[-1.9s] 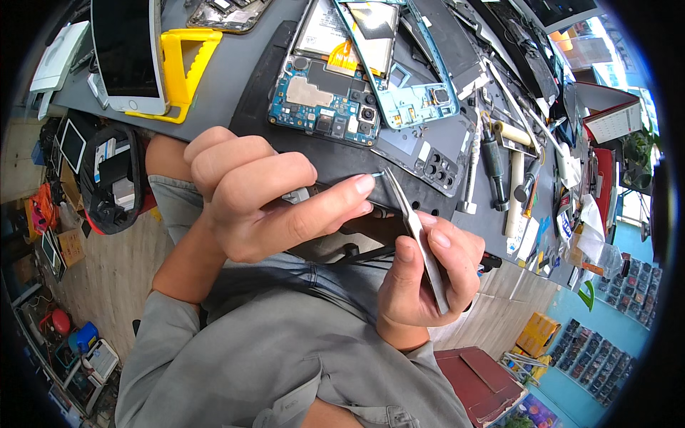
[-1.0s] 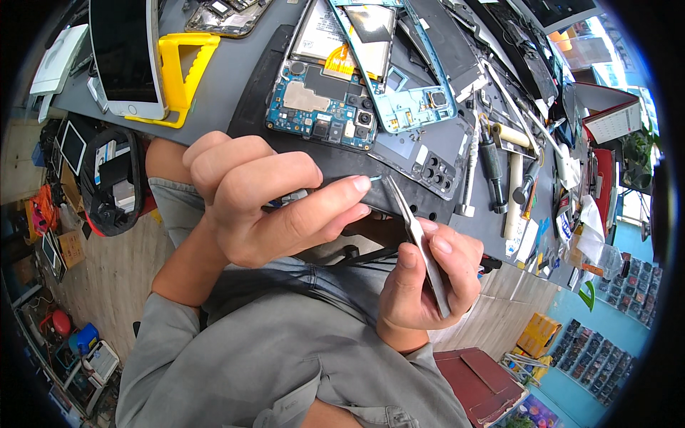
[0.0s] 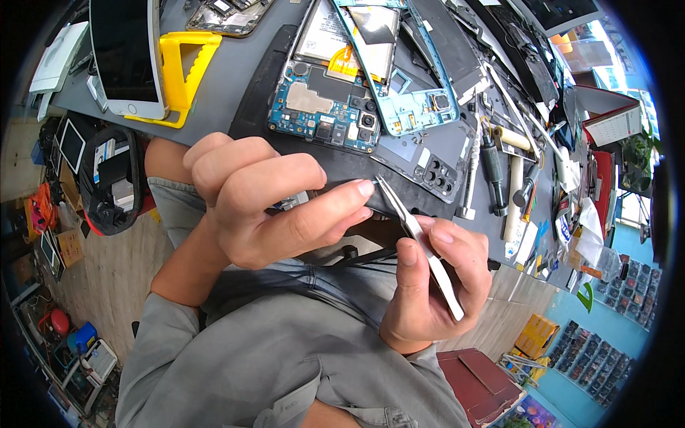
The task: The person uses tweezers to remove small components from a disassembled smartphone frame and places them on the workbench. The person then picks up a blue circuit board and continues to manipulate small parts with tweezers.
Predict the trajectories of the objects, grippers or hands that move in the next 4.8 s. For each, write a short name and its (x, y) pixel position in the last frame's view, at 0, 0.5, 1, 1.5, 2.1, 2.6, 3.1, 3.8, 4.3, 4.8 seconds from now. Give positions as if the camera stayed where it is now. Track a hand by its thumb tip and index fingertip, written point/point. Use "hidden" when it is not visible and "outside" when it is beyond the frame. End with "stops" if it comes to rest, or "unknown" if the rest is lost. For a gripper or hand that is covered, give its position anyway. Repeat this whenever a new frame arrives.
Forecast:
metal tweezers: (422, 243) (424, 243) (448, 242) (454, 229) (455, 226) (453, 228) (451, 230) (450, 232) (462, 228) (471, 271)
right hand: (383, 238)/(434, 230) (389, 238)/(436, 229) (401, 243)/(452, 234) (397, 234)/(399, 178) (395, 238)/(398, 180) (394, 235)/(397, 182) (393, 234)/(397, 183) (395, 234)/(396, 186) (405, 234)/(417, 195) (494, 350)/(485, 261)

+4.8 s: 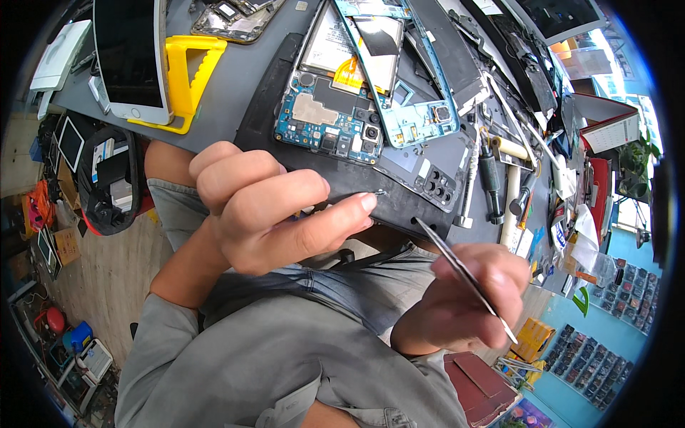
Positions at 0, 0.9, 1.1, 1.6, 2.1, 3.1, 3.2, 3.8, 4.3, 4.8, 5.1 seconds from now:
metal tweezers: (467, 277) (446, 244) (446, 245) (447, 246) (489, 274) (479, 276) (482, 274) (481, 267) (483, 263) (529, 298) (519, 291)
tiny blue circuit board: (380, 193) (378, 192) (378, 193) (380, 193) (377, 193) (362, 181) (364, 182) (362, 181) (363, 180) (345, 177) (331, 174)
left hand: (355, 217)/(368, 209) (355, 211)/(366, 214) (353, 212)/(363, 213) (356, 212)/(366, 211) (355, 215)/(365, 209) (334, 202)/(354, 195) (334, 202)/(352, 194) (330, 198)/(348, 190) (332, 202)/(353, 194) (321, 192)/(332, 178) (316, 192)/(323, 175)
right hand: (488, 353)/(481, 268) (456, 259)/(447, 221) (456, 257)/(447, 222) (460, 270)/(450, 228) (500, 327)/(499, 265) (466, 270)/(481, 250) (464, 269)/(482, 248) (469, 270)/(478, 247) (474, 268)/(485, 241) (522, 303)/(535, 280) (519, 288)/(528, 276)

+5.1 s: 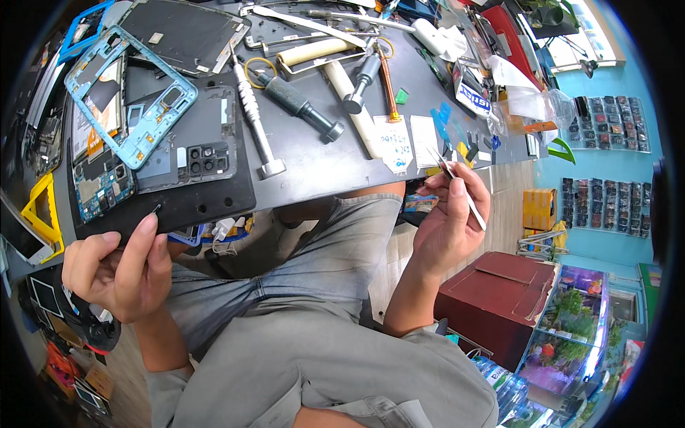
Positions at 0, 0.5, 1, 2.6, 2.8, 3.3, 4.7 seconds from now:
metal tweezers: (460, 187) (453, 180) (341, 223) (258, 232) (255, 232) (437, 189) (282, 233)
tiny blue circuit board: (157, 209) (157, 209) (182, 199) (191, 201) (189, 200) (173, 204) (183, 197)
left hand: (159, 229)/(147, 216) (158, 232)/(147, 220) (185, 228)/(172, 219) (193, 234)/(182, 224) (191, 234)/(180, 224) (166, 231)/(159, 220) (184, 229)/(173, 220)
right hand: (458, 185)/(460, 165) (447, 177)/(457, 162) (347, 244)/(363, 206) (250, 249)/(247, 229) (248, 248)/(245, 227) (437, 208)/(452, 183) (279, 256)/(294, 231)

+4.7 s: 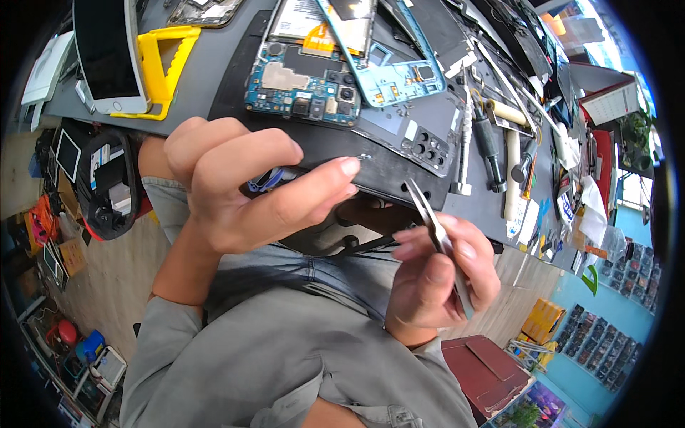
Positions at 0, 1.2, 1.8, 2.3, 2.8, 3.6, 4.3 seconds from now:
metal tweezers: (441, 242) (413, 223) (401, 224) (401, 221) (418, 224) (527, 271) (538, 257)
tiny blue circuit board: (365, 157) hidden (369, 159) (369, 159) (371, 160) (327, 150) (341, 153)
right hand: (418, 258)/(460, 246) (383, 233)/(413, 221) (367, 229)/(401, 226) (367, 226)/(398, 220) (388, 243)/(424, 229) (526, 264)/(536, 259) (530, 274)/(540, 263)

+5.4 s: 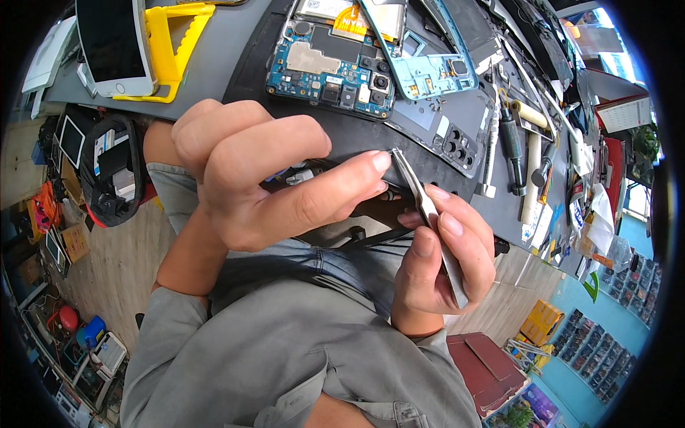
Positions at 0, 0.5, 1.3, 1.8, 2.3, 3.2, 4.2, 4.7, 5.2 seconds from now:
metal tweezers: (433, 221) (430, 221) (428, 218) (476, 231) (532, 254) (536, 265) (434, 219) stops
tiny blue circuit board: (393, 151) (392, 151) (393, 150) (395, 151) (394, 148) (348, 138) (391, 149) stops
left hand: (356, 178)/(378, 170) (352, 176)/(375, 171) (355, 177)/(379, 170) (355, 178)/(379, 168) (349, 171)/(367, 161) (325, 162)/(335, 143) (354, 179)/(375, 166) (354, 179)/(376, 167) (357, 176)/(381, 168)
right hand: (397, 229)/(435, 216) (392, 227)/(433, 217) (390, 221)/(431, 217) (455, 263)/(492, 238) (523, 279)/(544, 259) (536, 258)/(543, 255) (397, 226)/(443, 213) (395, 222)/(440, 209) (394, 221)/(439, 206)

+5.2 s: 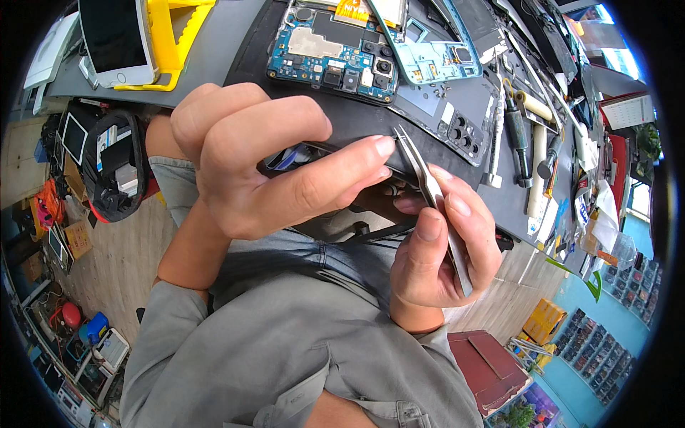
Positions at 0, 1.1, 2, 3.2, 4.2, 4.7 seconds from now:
metal tweezers: (438, 204) (438, 204) (452, 205) (453, 211) stops
right hand: (399, 212)/(445, 195) (397, 210)/(445, 196) (424, 219)/(474, 203) (422, 218)/(466, 198) (418, 214)/(462, 194) (417, 215)/(464, 195)

